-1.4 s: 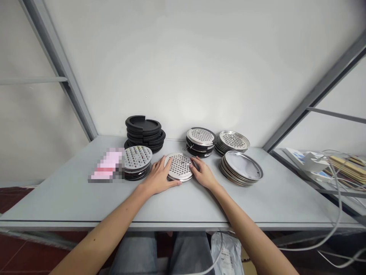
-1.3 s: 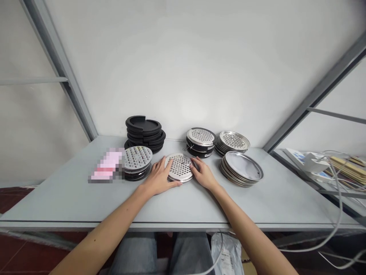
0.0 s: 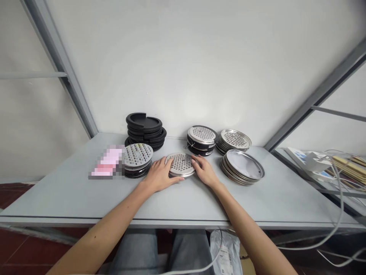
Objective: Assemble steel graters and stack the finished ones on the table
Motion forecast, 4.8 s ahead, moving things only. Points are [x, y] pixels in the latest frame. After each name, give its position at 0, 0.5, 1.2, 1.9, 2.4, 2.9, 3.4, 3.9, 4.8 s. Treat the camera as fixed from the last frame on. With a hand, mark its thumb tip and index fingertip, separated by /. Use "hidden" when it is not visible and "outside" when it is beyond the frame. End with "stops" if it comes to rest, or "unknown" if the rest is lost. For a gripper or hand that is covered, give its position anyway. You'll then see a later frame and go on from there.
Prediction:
perforated steel grater disc: [181, 164] [181, 159] [184, 159] [185, 160] [185, 157] [183, 159] [185, 155] [186, 154] [184, 160]
left hand: [183, 179]/[174, 159] [176, 163]/[175, 162] [173, 160]/[176, 157] [174, 163]/[178, 155] [173, 161]/[172, 147] [177, 168]/[185, 161] [176, 159]/[176, 155] [175, 160]/[171, 145] [176, 166]/[180, 157]
right hand: [190, 161]/[188, 156] [213, 148]/[192, 149] [194, 161]/[194, 154] [194, 163]/[194, 154] [197, 161]/[197, 157] [194, 165]/[189, 162] [199, 158]/[199, 149] [199, 160]/[198, 154] [189, 170]/[187, 162]

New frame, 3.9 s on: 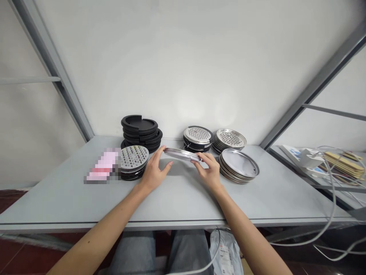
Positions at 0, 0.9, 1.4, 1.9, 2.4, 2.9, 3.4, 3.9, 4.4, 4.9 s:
perforated steel grater disc: [182, 155] [180, 161] [179, 163] [178, 163] [183, 166] [192, 167] stops
black plastic grater base: [140, 123] [140, 123] [140, 123] [140, 123] [140, 123] [140, 123] [140, 123] [140, 123] [126, 121] [116, 110]
left hand: [171, 161]/[167, 146] [172, 167]/[176, 159] [176, 176]/[173, 162] [174, 174]/[173, 159] [176, 178]/[178, 165] [179, 176]/[183, 169] [137, 131]/[138, 117] [131, 131]/[134, 127] [120, 129]/[123, 125] [111, 122]/[112, 114]
right hand: [194, 161]/[194, 155] [184, 171]/[183, 163] [182, 177]/[179, 172] [189, 168]/[184, 165] [188, 166]/[185, 164] [199, 162]/[197, 164] [199, 161]/[198, 164] [199, 162]/[198, 164] [197, 160]/[196, 161] [192, 180]/[192, 166]

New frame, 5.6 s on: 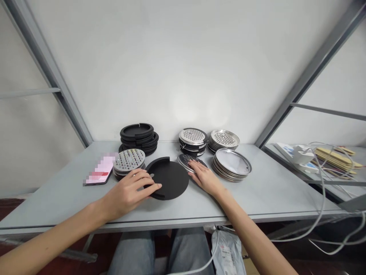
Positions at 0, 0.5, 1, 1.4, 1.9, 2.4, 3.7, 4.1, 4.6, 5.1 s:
perforated steel grater disc: [192, 163] [192, 158] [187, 165] [181, 165] [177, 164] [177, 164] [175, 167] stops
black plastic grater base: [167, 179] [169, 169] [172, 165] [170, 165] [170, 164] [171, 165] [173, 168] stops
left hand: [149, 191]/[161, 187] [160, 180]/[169, 177] [166, 179]/[170, 169] [164, 178]/[167, 166] [165, 179]/[169, 167] [167, 182]/[168, 164] [166, 179]/[160, 155] [168, 180]/[162, 157] [168, 182]/[159, 157] [168, 183]/[165, 161]
right hand: [189, 174]/[187, 164] [200, 165]/[195, 156] [185, 177]/[182, 167] [180, 181]/[175, 171] [181, 169]/[175, 166] [186, 170]/[185, 160] [181, 178]/[182, 161] stops

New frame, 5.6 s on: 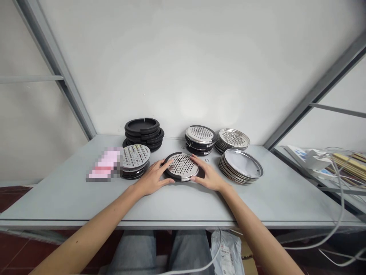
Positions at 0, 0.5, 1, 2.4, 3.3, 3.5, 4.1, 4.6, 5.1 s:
left hand: [173, 180]/[173, 160] [173, 178]/[173, 161] [172, 173]/[172, 158] [173, 178]/[173, 162] [173, 175]/[168, 154] [172, 175]/[169, 155] [169, 170]/[172, 160] [170, 172]/[174, 160] [171, 175]/[176, 167]
right hand: [191, 179]/[190, 156] [190, 176]/[189, 156] [193, 167]/[194, 152] [199, 172]/[194, 163] [192, 172]/[187, 161] [193, 171]/[188, 160] [197, 166]/[193, 158] [200, 164]/[196, 154] [187, 176]/[179, 162]

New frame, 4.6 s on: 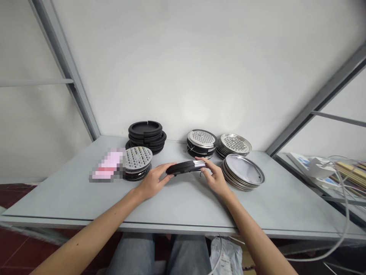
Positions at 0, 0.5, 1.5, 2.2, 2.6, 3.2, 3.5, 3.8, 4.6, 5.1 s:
perforated steel grater disc: [188, 165] [179, 165] [215, 123] [201, 133] stops
black plastic grater base: [185, 167] [177, 169] [213, 126] [200, 136] stops
left hand: [171, 175]/[176, 163] [173, 178]/[178, 170] [168, 175]/[171, 176] stops
right hand: [201, 168]/[197, 158] [188, 180]/[180, 165] [219, 132]/[218, 124] [206, 144]/[203, 136] [206, 144]/[202, 137] [204, 144]/[202, 136] [204, 145]/[201, 137] [203, 146]/[203, 135] [182, 178]/[180, 166] [202, 154]/[187, 155]

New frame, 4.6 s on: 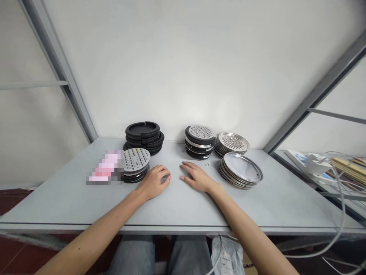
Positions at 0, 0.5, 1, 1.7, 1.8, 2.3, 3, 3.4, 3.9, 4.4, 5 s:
shallow round steel tray: [242, 167] [242, 167] [242, 167] [242, 167] [242, 167] [242, 167] [242, 167] [243, 167] [243, 159] [185, 168] [183, 169]
left hand: [169, 177]/[172, 177] [168, 177]/[172, 177] [169, 176]/[171, 178] [169, 178]/[171, 176] [169, 178]/[171, 177] [169, 179]/[171, 177] [168, 178]/[171, 177] [168, 178]/[171, 177] [168, 178]/[171, 177] [167, 172]/[170, 163] [170, 179]/[173, 174]
right hand: [181, 179]/[179, 166] [200, 154]/[186, 156] [214, 149]/[194, 150] [186, 173]/[184, 171] [186, 173]/[184, 171] [186, 173]/[184, 171] [213, 159]/[210, 158] [225, 163]/[226, 167] [249, 156]/[245, 155] [185, 177]/[180, 177] [189, 164]/[186, 165]

